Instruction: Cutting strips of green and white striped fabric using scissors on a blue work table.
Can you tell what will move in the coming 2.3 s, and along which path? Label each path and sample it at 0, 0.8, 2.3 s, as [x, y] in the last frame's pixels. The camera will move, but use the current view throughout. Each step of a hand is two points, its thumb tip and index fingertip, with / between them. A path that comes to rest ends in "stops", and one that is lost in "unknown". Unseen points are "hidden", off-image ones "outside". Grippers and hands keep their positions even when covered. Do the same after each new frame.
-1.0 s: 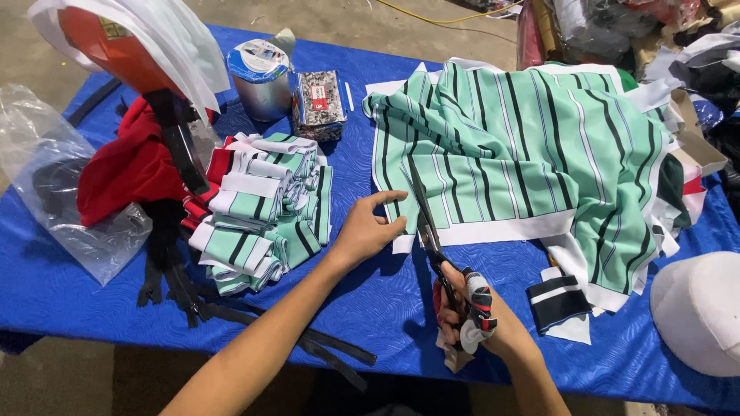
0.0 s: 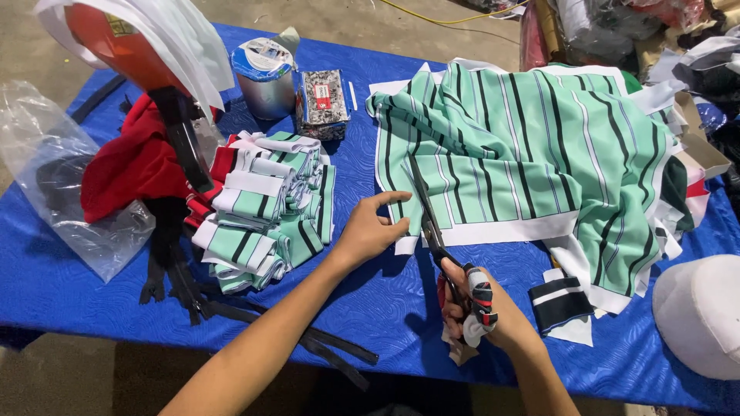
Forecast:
right hand: [441, 261]/[456, 304] [439, 257]/[452, 294] [435, 248]/[449, 286]

